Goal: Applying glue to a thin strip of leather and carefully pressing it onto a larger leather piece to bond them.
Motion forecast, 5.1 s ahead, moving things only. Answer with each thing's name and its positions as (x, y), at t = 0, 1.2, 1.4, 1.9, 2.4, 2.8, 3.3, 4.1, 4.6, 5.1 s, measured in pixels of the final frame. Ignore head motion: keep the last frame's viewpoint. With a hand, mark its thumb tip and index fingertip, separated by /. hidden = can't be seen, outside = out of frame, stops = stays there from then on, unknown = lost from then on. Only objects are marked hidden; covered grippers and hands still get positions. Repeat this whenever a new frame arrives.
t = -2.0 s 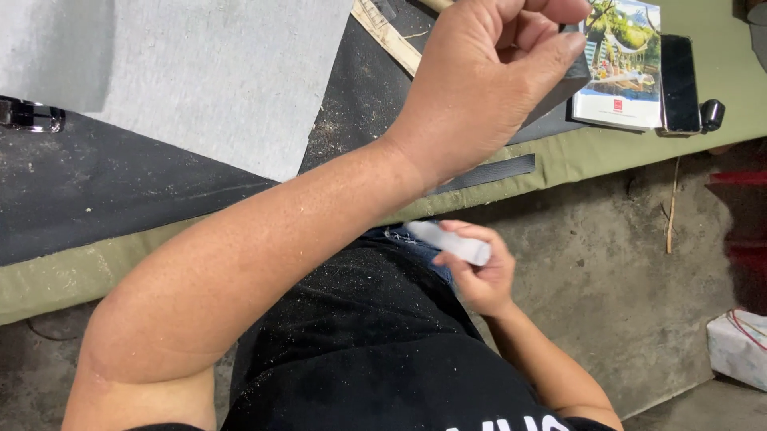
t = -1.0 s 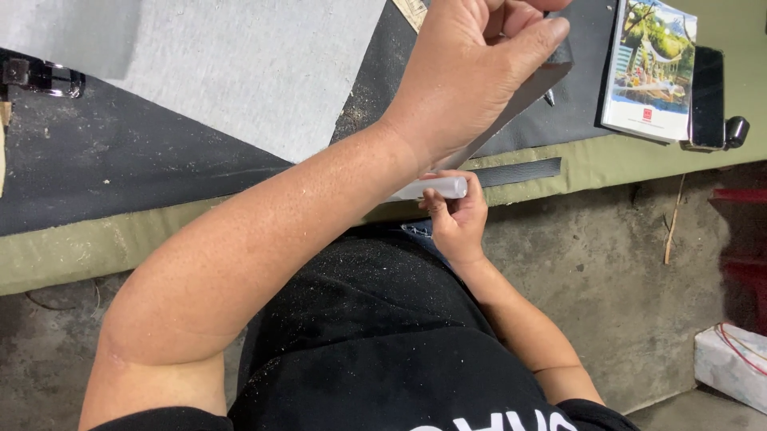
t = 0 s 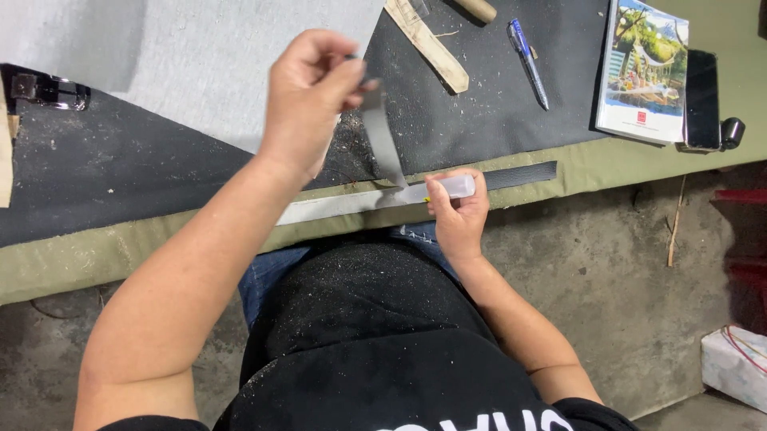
small translucent glue bottle: (446, 188) (427, 181) (433, 187) (433, 187) (414, 188) (410, 198) (410, 196) (414, 190) (402, 189) (380, 189)
left hand: (362, 63)/(355, 50) (337, 223)/(338, 215) (338, 224)/(336, 215) (337, 223)/(337, 214) (324, 229)/(324, 216) (325, 229)/(324, 216) (324, 228)/(323, 215) (323, 228)/(324, 215) (324, 230)/(322, 218) (321, 235)/(314, 214)
right hand: (432, 181)/(445, 181) (417, 183)/(434, 172) (420, 187)/(439, 175) (420, 186)/(435, 174) (404, 187)/(413, 176) (396, 194)/(405, 185) (394, 193)/(406, 185) (405, 185)/(412, 178) (392, 187)/(399, 178) (372, 187)/(379, 178)

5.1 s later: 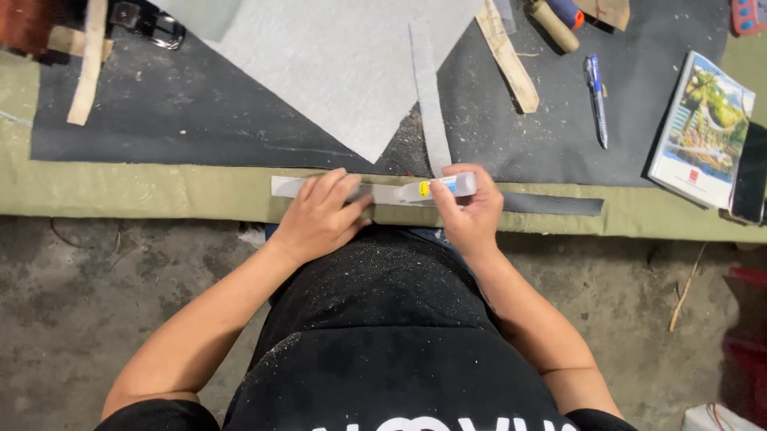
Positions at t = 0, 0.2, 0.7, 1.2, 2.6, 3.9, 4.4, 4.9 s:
small translucent glue bottle: (440, 187) (403, 183) (409, 191) (412, 192) (425, 185) (332, 171) (351, 153) (304, 170)
left hand: (370, 218)/(367, 197) (339, 224)/(332, 197) (335, 223)/(327, 199) (335, 223)/(329, 198) (333, 222)/(328, 198) (312, 231)/(285, 199) (319, 235)/(297, 195) (296, 223)/(274, 189)
right hand: (433, 183)/(442, 176) (392, 181)/(404, 170) (393, 186)/(403, 180) (396, 187)/(407, 181) (415, 182)/(424, 174) (317, 171)/(329, 158) (345, 148)/(352, 139) (287, 175)/(298, 158)

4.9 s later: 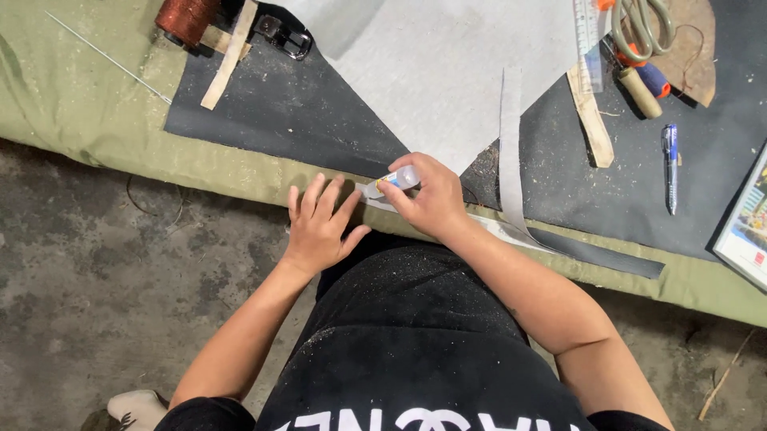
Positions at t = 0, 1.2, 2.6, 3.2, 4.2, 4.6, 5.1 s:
small translucent glue bottle: (394, 182) (399, 206) (400, 188) (432, 207) (458, 210) stops
right hand: (379, 184)/(391, 170) (398, 214)/(386, 208) (401, 197)/(397, 182) (435, 215)/(422, 208) (463, 219)/(453, 215) (456, 217)/(448, 213) (455, 216)/(449, 212)

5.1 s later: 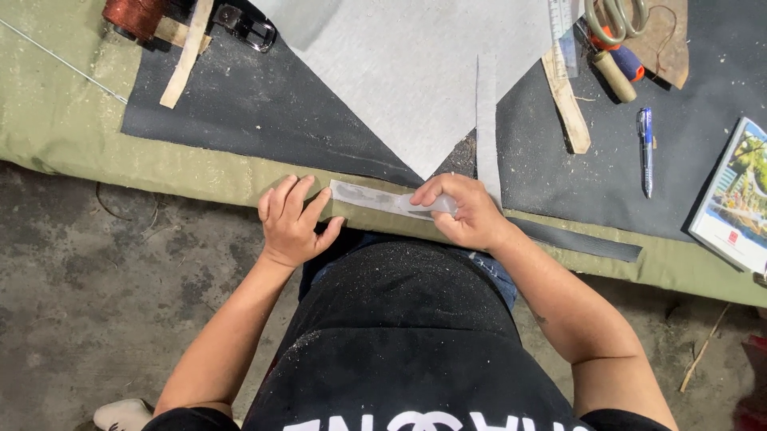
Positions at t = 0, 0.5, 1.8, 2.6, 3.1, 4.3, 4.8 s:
small translucent glue bottle: (431, 205) (437, 206) (492, 215) (610, 206) (733, 167) outside (738, 106)
left hand: (341, 217)/(328, 192) (340, 217)/(328, 193) (343, 217)/(330, 192) (345, 215)/(328, 184) (410, 110)/(405, 91) (488, 85)/(483, 68) (497, 80)/(482, 76)
right hand: (432, 210)/(425, 207) (438, 211)/(429, 208) (491, 223)/(481, 218) (653, 217)/(654, 205) (734, 160)/(738, 149) (762, 80)/outside (751, 89)/outside

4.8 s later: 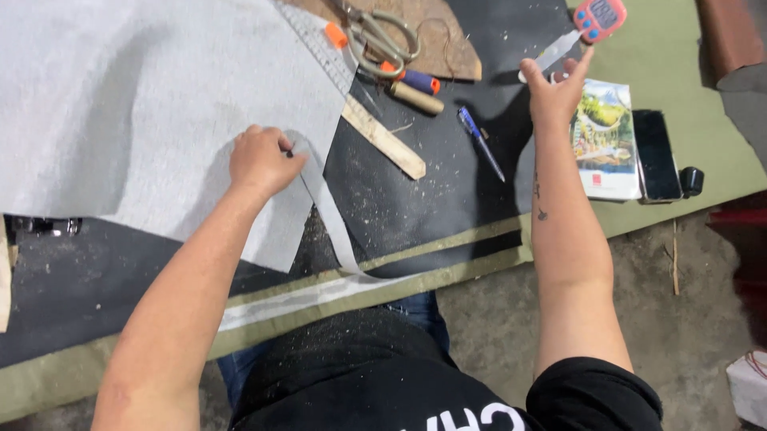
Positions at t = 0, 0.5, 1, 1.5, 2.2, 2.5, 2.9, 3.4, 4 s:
thin black leather strip with gray underside: (348, 261) (366, 261) (356, 283) (357, 281) (359, 280) (360, 281) (364, 280) stops
left hand: (303, 154)/(291, 155) (260, 191)/(244, 184) (207, 302)/(208, 300) (190, 331)/(201, 327) (203, 333)/(197, 320) (206, 332)/(200, 322) (207, 330)/(202, 314) (205, 337)/(204, 316) (204, 341)/(204, 322)
right hand: (528, 58)/(594, 48) (404, 283)/(409, 255) (383, 307)/(383, 281) (369, 310)/(369, 280) (368, 308)/(366, 277) (369, 307)/(366, 279) (369, 307)/(364, 282) (336, 328)/(310, 307) (330, 326)/(299, 311)

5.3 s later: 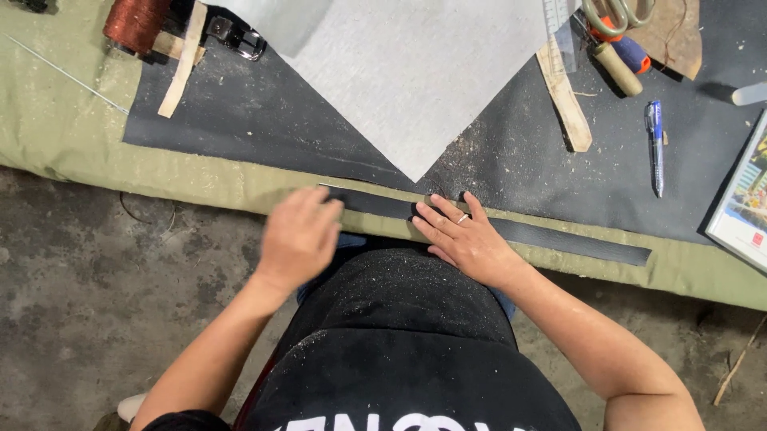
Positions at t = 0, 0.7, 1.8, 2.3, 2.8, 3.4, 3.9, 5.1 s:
left hand: (337, 220)/(340, 201) (389, 254)/(413, 226) (498, 240)/(507, 229) (495, 239)/(506, 235) (494, 240)/(506, 237) (477, 259)/(493, 236) (393, 254)/(402, 212) (393, 250)/(389, 203)
right hand: (428, 248)/(412, 219) (453, 260)/(458, 219) (498, 259)/(522, 228) (502, 257)/(521, 229) (503, 256)/(521, 229) (503, 255)/(518, 230) (498, 256)/(520, 228) (473, 255)/(492, 227)

